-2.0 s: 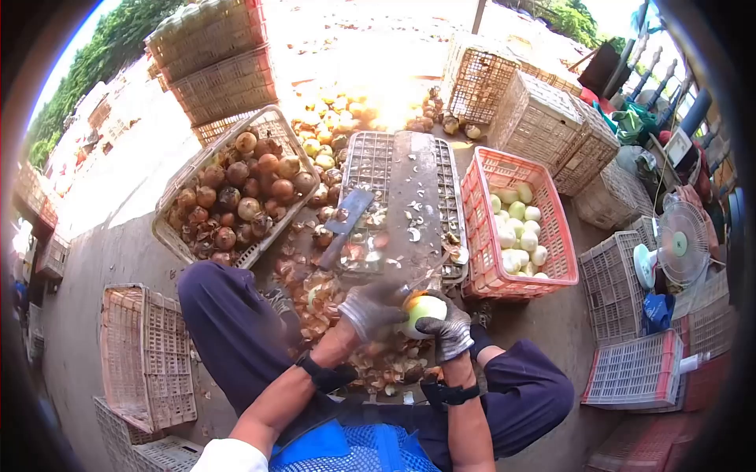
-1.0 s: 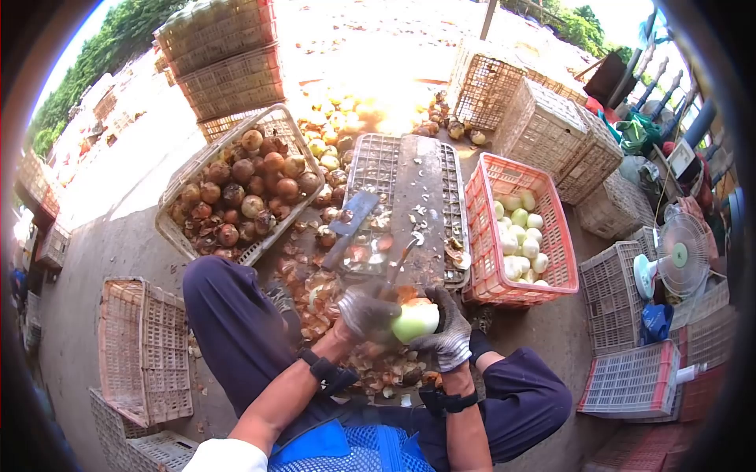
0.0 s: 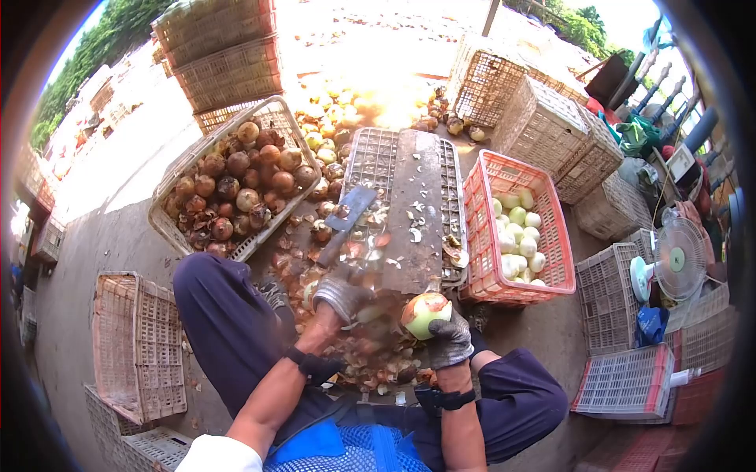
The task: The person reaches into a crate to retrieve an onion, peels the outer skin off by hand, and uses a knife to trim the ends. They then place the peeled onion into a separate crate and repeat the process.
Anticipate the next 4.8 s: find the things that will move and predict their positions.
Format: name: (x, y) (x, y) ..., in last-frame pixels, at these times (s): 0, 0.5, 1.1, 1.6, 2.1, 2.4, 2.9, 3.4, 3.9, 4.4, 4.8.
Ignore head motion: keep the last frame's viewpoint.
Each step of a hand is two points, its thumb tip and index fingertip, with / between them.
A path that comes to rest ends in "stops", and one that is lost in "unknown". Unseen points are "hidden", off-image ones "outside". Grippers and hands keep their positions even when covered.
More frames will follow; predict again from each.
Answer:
pale green onion: (426, 315) (459, 306) (462, 305) (456, 310) (429, 314) (428, 319) (430, 316) (430, 316) (419, 322) (445, 310) (447, 311)
small paring knife: (411, 307) (419, 327) (414, 321) (393, 282) hidden hidden hidden hidden hidden (415, 324) (413, 305)
left hand: (375, 293)/(365, 283) (398, 338)/(388, 331) (403, 336)/(397, 329) (391, 332)/(390, 323) (402, 319)/(402, 310) (386, 300)/(381, 287) (398, 314)/(396, 301) (384, 288)/(380, 277) (370, 285)/(365, 269) (393, 331)/(393, 327) (397, 335)/(402, 326)
right hand: (439, 326)/(429, 299) (474, 311)/(464, 292) (469, 315)/(465, 292) (465, 315)/(456, 292) (439, 326)/(429, 300) (422, 324)/(424, 309) (442, 321)/(434, 301) (448, 327)/(431, 302) (436, 327)/(422, 306) (465, 314)/(447, 296) (466, 319)/(451, 294)

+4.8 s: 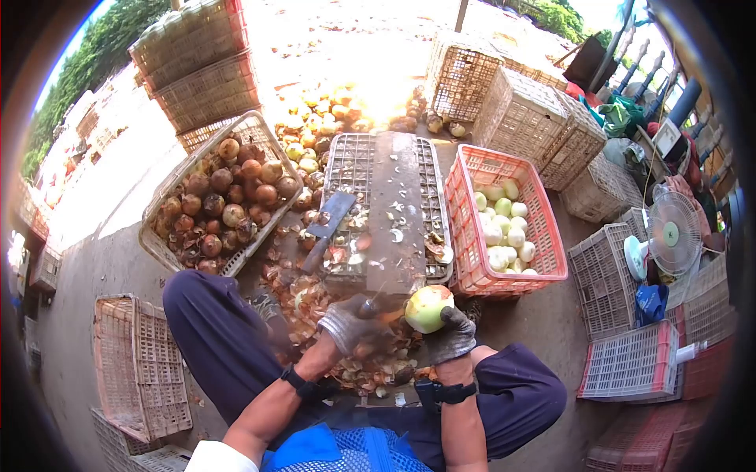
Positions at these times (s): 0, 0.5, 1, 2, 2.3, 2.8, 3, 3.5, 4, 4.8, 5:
pale green onion: (429, 308) (408, 314) (421, 308) (402, 321) (397, 325) (394, 335) (400, 321) (411, 315) (417, 317) (393, 328) (388, 328)
small paring knife: (394, 304) (387, 279) (395, 314) (379, 269) (382, 281) (386, 297) (388, 304) (392, 319) (384, 317) (394, 291) hidden
left hand: (381, 335)/(384, 325) (384, 322)/(383, 303) (381, 336)/(376, 324) (377, 314)/(377, 298) (357, 295)/(355, 282) (336, 278)/(330, 259) (346, 304)/(345, 289) (370, 330)/(365, 326) (366, 325)/(364, 321) (383, 323)/(380, 301) (376, 316)/(373, 299)
right hand: (448, 314)/(432, 291) (418, 320)/(407, 297) (442, 308)/(425, 291) (414, 326)/(400, 303) (415, 329)/(396, 307) (415, 346)/(384, 309) (418, 327)/(394, 302) (417, 325)/(409, 301) (422, 326)/(415, 299) (382, 345)/(390, 308) (378, 347)/(384, 308)

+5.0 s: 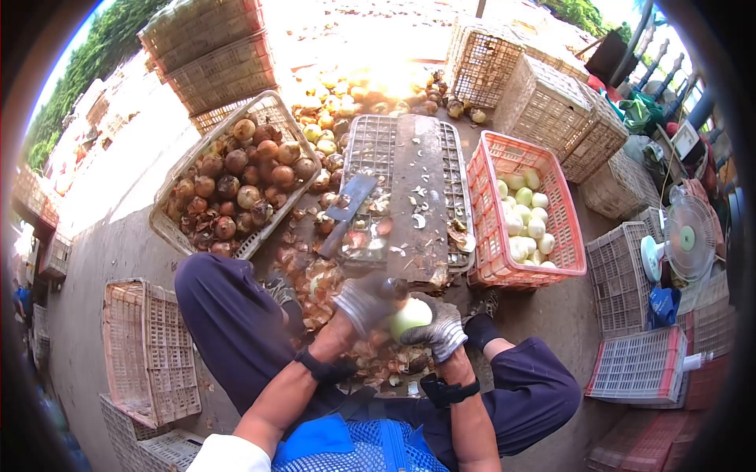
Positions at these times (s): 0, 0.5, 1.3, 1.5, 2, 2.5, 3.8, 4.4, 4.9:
pale green onion: (410, 319) (428, 316) (420, 306) (429, 309) (457, 295) (458, 302) (429, 310) (427, 312) (424, 316)
small paring knife: hidden hidden hidden (399, 250) (429, 320) (417, 292) (414, 277) hidden hidden
left hand: (397, 305)/(394, 287) (384, 296)/(382, 296) (402, 307)/(398, 287) (408, 316)/(402, 296) (404, 329)/(407, 322) (393, 308)/(390, 298) (409, 314)/(409, 298) (397, 294)/(392, 274) (400, 304)/(400, 285)
right hand: (399, 338)/(406, 297) (432, 349)/(422, 287) (417, 325)/(427, 287) (433, 320)/(431, 288) (478, 298)/(462, 282) (477, 297)/(461, 285) (430, 313)/(430, 296) (437, 319)/(428, 294) (431, 322)/(426, 295)

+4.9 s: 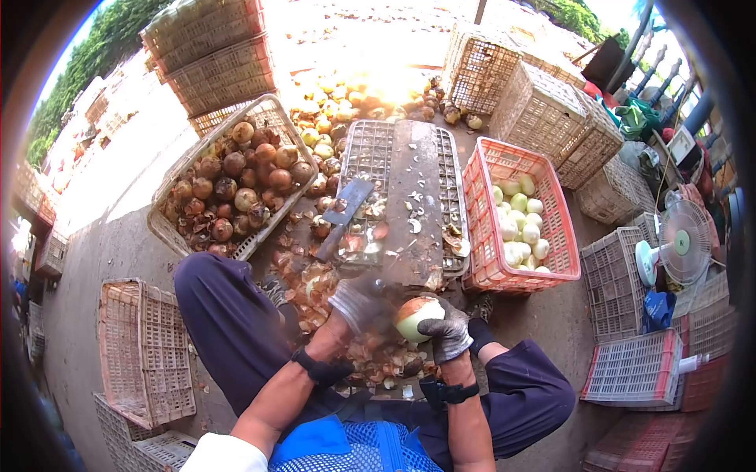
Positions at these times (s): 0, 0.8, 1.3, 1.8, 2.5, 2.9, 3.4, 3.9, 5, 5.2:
pale green onion: (419, 319) (413, 321) (414, 324) (407, 324) (442, 304) (443, 306) (446, 305) (443, 305) (447, 318) (473, 305)
left hand: (395, 307)/(396, 288) (404, 307)/(398, 292) (379, 287)/(374, 278) (393, 298)/(389, 289) (403, 332)/(397, 328) (401, 328)/(396, 325) (404, 329)/(399, 329) (401, 327)/(397, 325) (370, 288)/(368, 270) (382, 306)/(375, 297)
right hand: (426, 325)/(422, 298) (411, 330)/(411, 303) (418, 346)/(409, 297) (397, 343)/(410, 299) (447, 336)/(450, 295) (441, 346)/(450, 303) (437, 338)/(452, 297) (434, 326)/(453, 285) (462, 320)/(446, 294) (475, 311)/(462, 295)

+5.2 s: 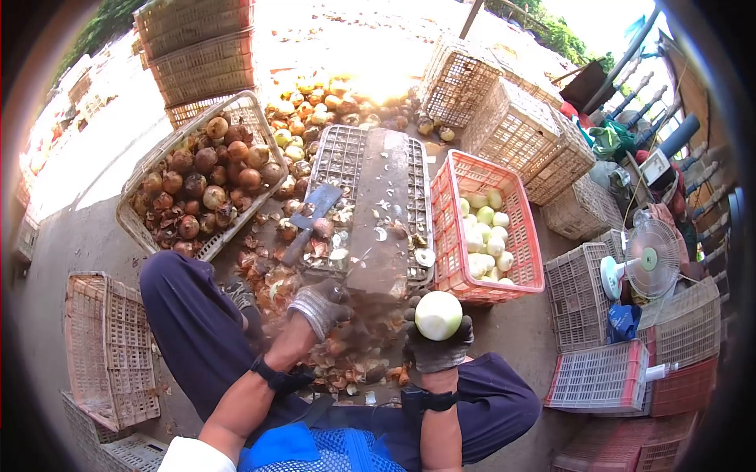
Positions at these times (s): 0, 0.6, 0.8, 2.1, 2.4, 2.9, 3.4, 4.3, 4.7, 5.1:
pale green onion: (438, 315) (488, 253) (528, 229) hidden hidden hidden hidden hidden hidden hidden
small paring knife: hidden hidden hidden hidden (232, 168) (271, 140) (264, 141) hidden hidden hidden
beige crate of unpeeled onions: (202, 182) (202, 182) (202, 182) (196, 182) (197, 176) (198, 176) (196, 173) (177, 163) stops
golden brown onion: (257, 156) (257, 156) (257, 156) (257, 156) (257, 156) hidden hidden (311, 218) (371, 252) (391, 252)
left hand: (348, 313)/(341, 303) (360, 324)/(351, 312) (344, 313)/(338, 302) (221, 232)/(211, 227) (235, 183)/(228, 186) (260, 152)/(256, 152) (260, 153)/(252, 151) (318, 231)/(312, 202) (373, 269)/(360, 240) (340, 245)/(336, 242)
right hand: (440, 321)/(426, 304) (518, 269)/(495, 247) (530, 262)/(508, 248) (380, 247)/(388, 240) (369, 256)/(379, 245) (353, 245)/(368, 237) (356, 255)/(371, 240) (371, 245)/(365, 242) (391, 242)/(368, 238) (377, 265)/(402, 237)

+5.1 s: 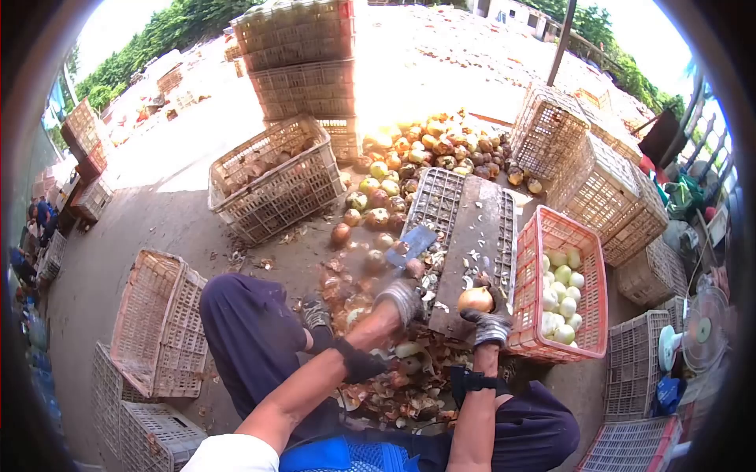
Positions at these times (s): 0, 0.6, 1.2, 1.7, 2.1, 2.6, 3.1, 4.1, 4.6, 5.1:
small paring knife: hidden (433, 316) (440, 310) hidden hidden hidden hidden (442, 341) (448, 335) (452, 330)
golden brown onion: (475, 302) (458, 301) (459, 304) (461, 304) (461, 306) (491, 310) (453, 319) (471, 326) stops
left hand: (431, 288)/(427, 284) (433, 326)/(431, 319) (434, 326)/(443, 308) (438, 323)/(441, 317) (425, 320)/(431, 318) (424, 341)/(424, 334) (444, 329)/(445, 315) (432, 360)/(428, 357) (433, 352)/(440, 350) (413, 359)/(423, 359)
right hand: (461, 312)/(487, 289) (440, 313)/(469, 286) (446, 316)/(471, 294) (449, 316)/(471, 294) (451, 314)/(471, 296) (493, 318)/(497, 306) (450, 337)/(470, 313) (459, 336)/(480, 316) (459, 331)/(481, 316) (458, 325)/(474, 315)

